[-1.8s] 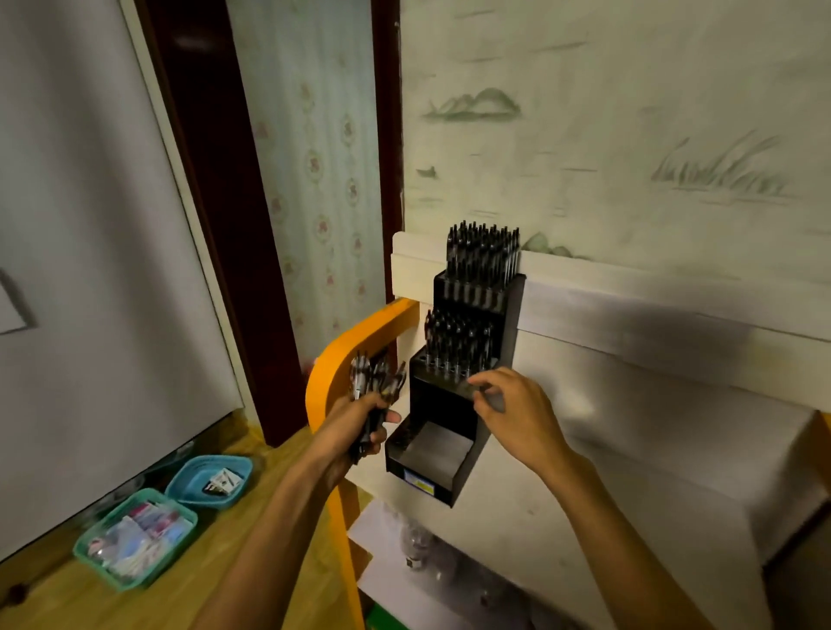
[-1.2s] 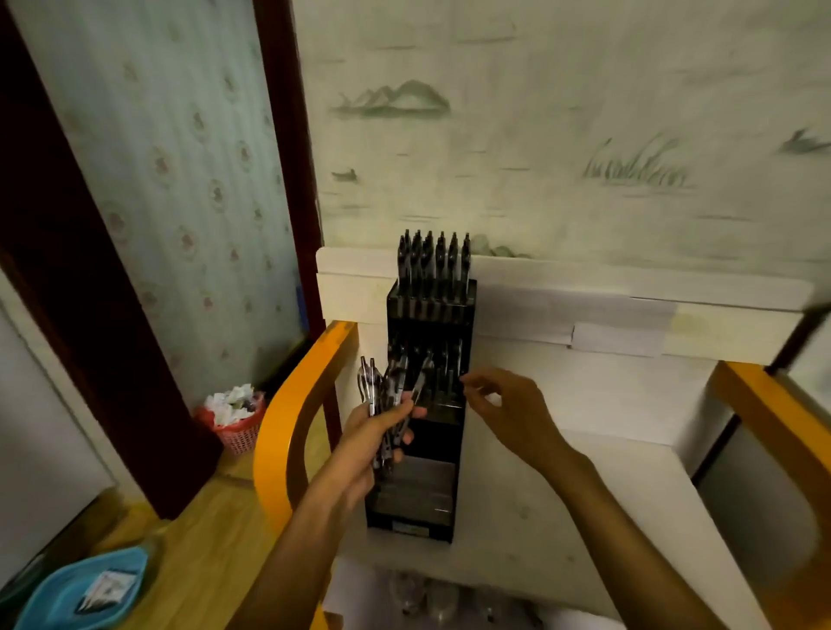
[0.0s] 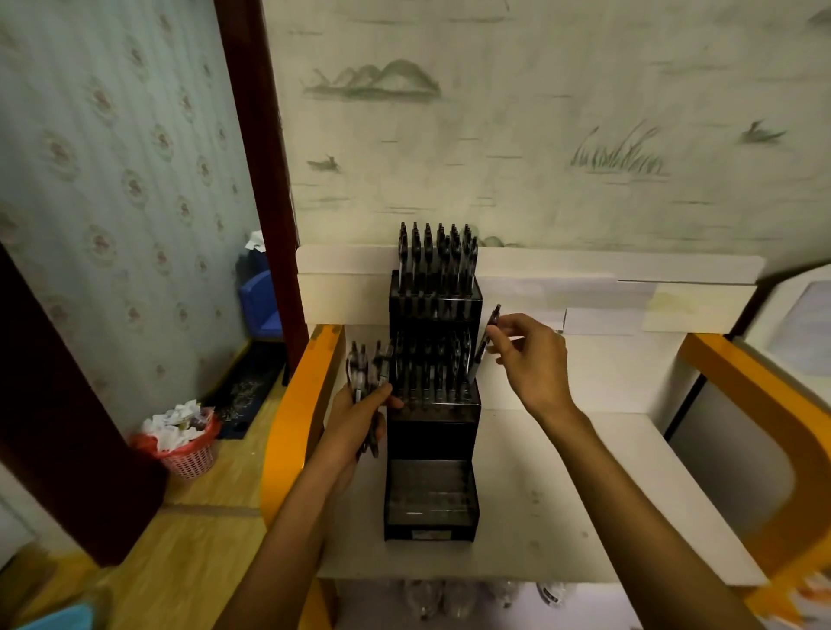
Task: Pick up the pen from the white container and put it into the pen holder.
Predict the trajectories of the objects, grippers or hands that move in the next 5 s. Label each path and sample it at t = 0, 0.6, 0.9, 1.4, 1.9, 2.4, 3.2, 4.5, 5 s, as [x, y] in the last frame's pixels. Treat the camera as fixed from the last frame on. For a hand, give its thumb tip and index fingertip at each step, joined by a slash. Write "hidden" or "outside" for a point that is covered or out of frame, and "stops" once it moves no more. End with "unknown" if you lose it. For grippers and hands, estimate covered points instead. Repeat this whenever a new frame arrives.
bunch of black pens: [367, 387] [360, 387] [362, 388] [359, 389] [362, 390] [367, 388] [342, 379] [361, 380] [350, 382]
black pen: [484, 342] [472, 351] [470, 353] [469, 356] [469, 375] hidden hidden hidden hidden
black pen: hidden [383, 366] [394, 373] [399, 371] [402, 375] [411, 376] [412, 348] hidden hidden
black pen: hidden hidden hidden hidden hidden hidden hidden [400, 361] [421, 356]
left hand: [387, 383]/[391, 389] [380, 377]/[389, 382] [390, 390]/[392, 391] [387, 390]/[397, 390] [389, 395]/[399, 394] [396, 392]/[402, 393] [359, 376]/[355, 388] [386, 373]/[399, 377] [370, 375]/[380, 384]
right hand: [491, 327]/[492, 323] [476, 338]/[477, 335] [473, 337]/[475, 334] [474, 335]/[477, 335] [469, 361]/[471, 362] [432, 362]/[428, 364] [419, 331]/[421, 323] [417, 349]/[408, 343] [436, 329]/[435, 325]

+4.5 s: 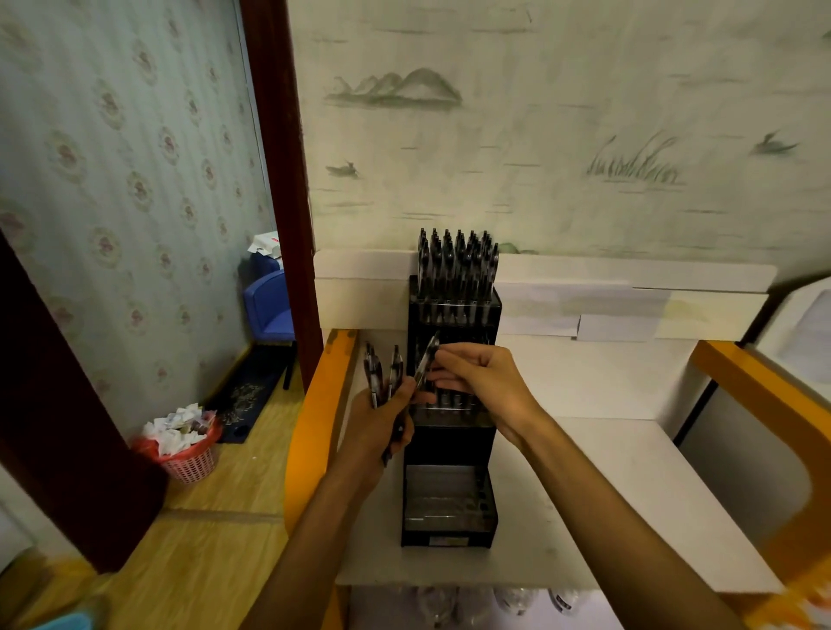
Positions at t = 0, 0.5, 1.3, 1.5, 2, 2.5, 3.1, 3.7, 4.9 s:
bunch of black pens: [384, 386] [371, 387] [373, 377] [378, 377] [380, 380] [400, 382] [392, 378] [382, 366] [419, 369]
black pen: [423, 366] [443, 361] [436, 364] [437, 366] [435, 386] hidden hidden hidden hidden
black pen: hidden hidden [390, 362] [396, 363] [395, 366] [434, 370] [465, 357] [454, 366] hidden
left hand: [410, 378]/[421, 383] [391, 380]/[400, 390] [387, 377]/[394, 386] [392, 378]/[401, 384] [392, 387]/[402, 391] [421, 383]/[427, 380] [403, 387]/[391, 392] [386, 378]/[397, 382] [444, 385]/[442, 379]
right hand: [441, 354]/[430, 349] [459, 335]/[457, 331] [438, 349]/[440, 341] [438, 349]/[440, 341] [434, 372]/[437, 363] [450, 356]/[441, 361] [481, 333]/[477, 333] [453, 348]/[451, 344] [456, 352]/[450, 354]

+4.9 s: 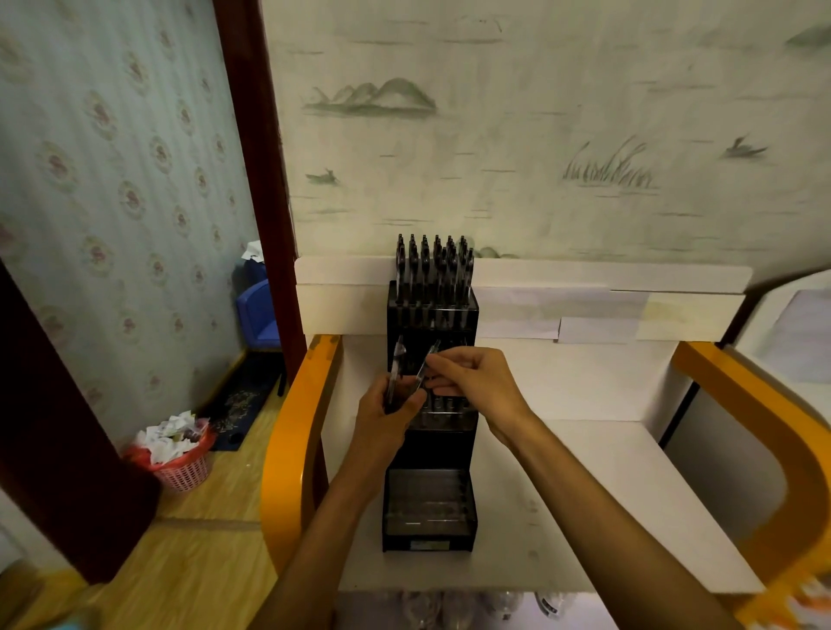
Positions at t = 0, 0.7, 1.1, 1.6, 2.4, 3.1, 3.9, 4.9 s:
black pen: [423, 370] [447, 367] [440, 387] hidden hidden hidden hidden hidden
black pen: hidden [366, 357] [376, 358] [411, 362] [464, 367] [456, 387] hidden hidden
left hand: [420, 389]/[418, 383] [368, 369]/[379, 366] [376, 374]/[388, 377] [408, 378]/[417, 378] [411, 389]/[402, 364] [407, 402]/[403, 376] [558, 433]/[552, 397] outside
right hand: [430, 356]/[426, 358] [448, 348]/[449, 343] [439, 374]/[437, 366] [450, 361]/[447, 365] [468, 344]/[467, 333] [456, 377]/[454, 385] [587, 431]/[585, 411] outside

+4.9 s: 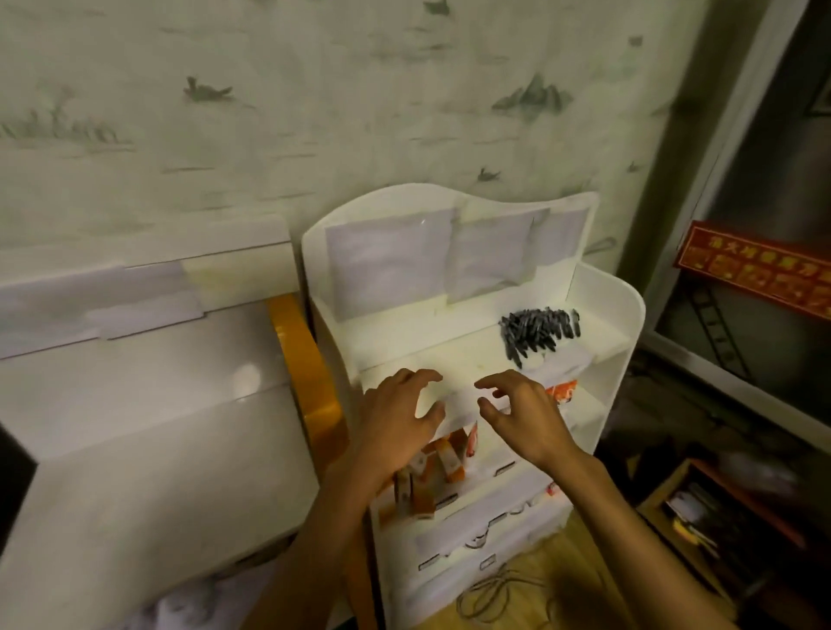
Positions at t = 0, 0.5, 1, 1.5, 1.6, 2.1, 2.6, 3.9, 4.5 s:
bunch of black pens: hidden hidden [518, 339] [510, 340] [504, 333] [489, 330] [510, 310] [505, 330] [490, 328]
left hand: [445, 399]/[443, 374] [491, 349]/[488, 338] [507, 344]/[500, 340] [515, 349]/[501, 347] [510, 346]/[496, 347] [495, 342]/[482, 342] [513, 318]/[513, 322] [509, 337]/[497, 345] [491, 342]/[487, 344]
right hand: [479, 399]/[476, 384] [530, 353]/[523, 347] [540, 334]/[533, 330] [540, 316]/[533, 314] [541, 315]/[533, 314] [539, 314]/[532, 311] [540, 311]/[533, 308] [539, 310]/[532, 309] [530, 309]/[522, 308]

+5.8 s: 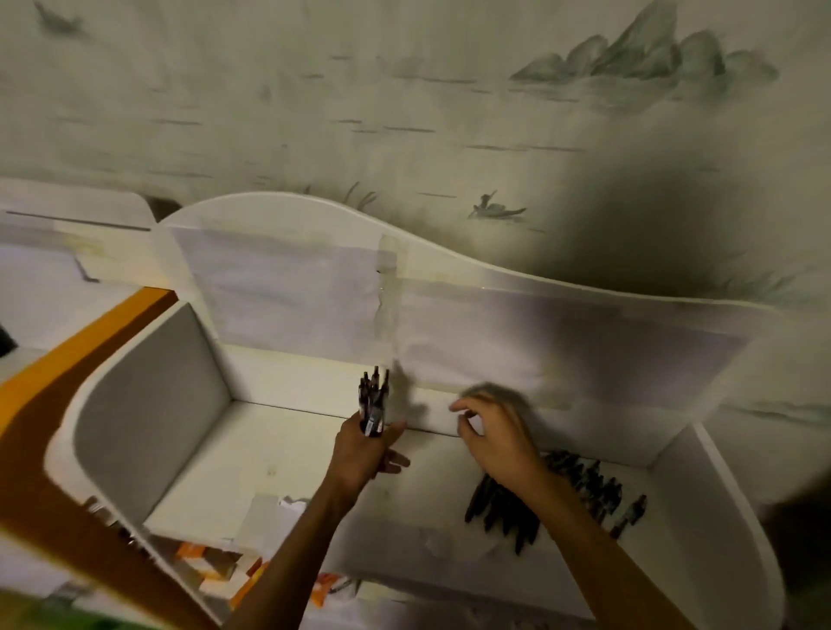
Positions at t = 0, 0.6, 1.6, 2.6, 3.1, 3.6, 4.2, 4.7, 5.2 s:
bunch of black pens: [373, 405] [10, 385] outside outside outside outside outside outside outside
left hand: [405, 423]/[390, 424] [57, 385]/[66, 411] outside outside outside outside outside outside outside
right hand: [459, 417]/[450, 408] [208, 379]/[198, 368] outside outside outside outside outside outside outside

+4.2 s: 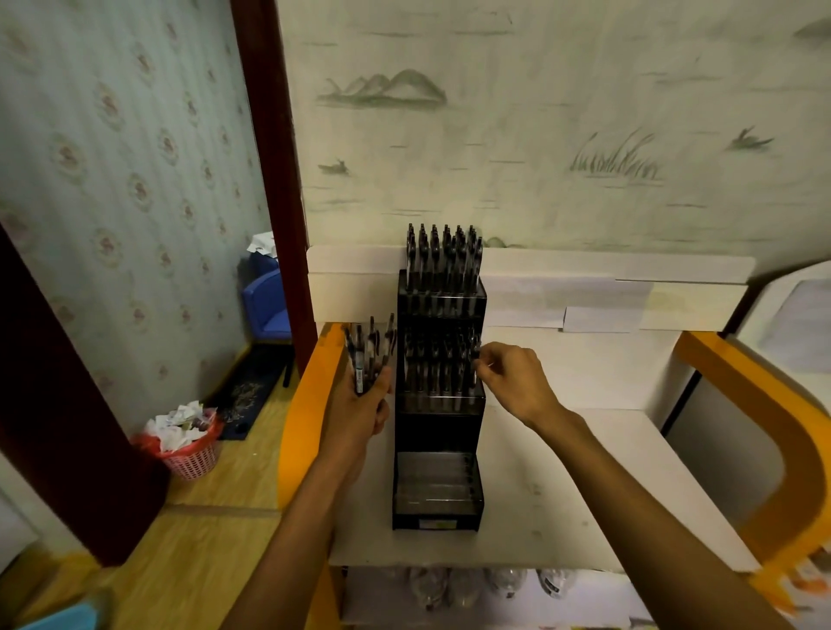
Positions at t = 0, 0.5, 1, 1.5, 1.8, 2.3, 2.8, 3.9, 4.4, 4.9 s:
bunch of black pens: [370, 361] [387, 373] [384, 389] [356, 383] [365, 387] [363, 395] [363, 400] [358, 397] [365, 398] [386, 416]
black pen: hidden hidden [421, 385] [423, 407] [409, 429] [399, 455] stops
black pen: hidden hidden hidden hidden [373, 371] [376, 377] [395, 396] [412, 442] [414, 458] [410, 461]
black pen: hidden hidden hidden hidden hidden hidden hidden [367, 384] [384, 392] [409, 408]
left hand: [386, 369]/[389, 382] [397, 382]/[408, 385] [401, 400]/[406, 396] [368, 383]/[375, 385] [377, 399]/[381, 402] [375, 404]/[384, 404] [393, 411]/[393, 408] [368, 405]/[369, 426] [373, 413]/[389, 410] [401, 419]/[413, 416]
right hand: [478, 360]/[475, 361] [470, 365]/[469, 386] [428, 367]/[421, 378] [436, 388]/[434, 378] [418, 415]/[417, 404] [404, 437]/[409, 451] [413, 380]/[408, 381] [416, 424]/[417, 433] [422, 442]/[428, 453] [417, 392]/[412, 395]

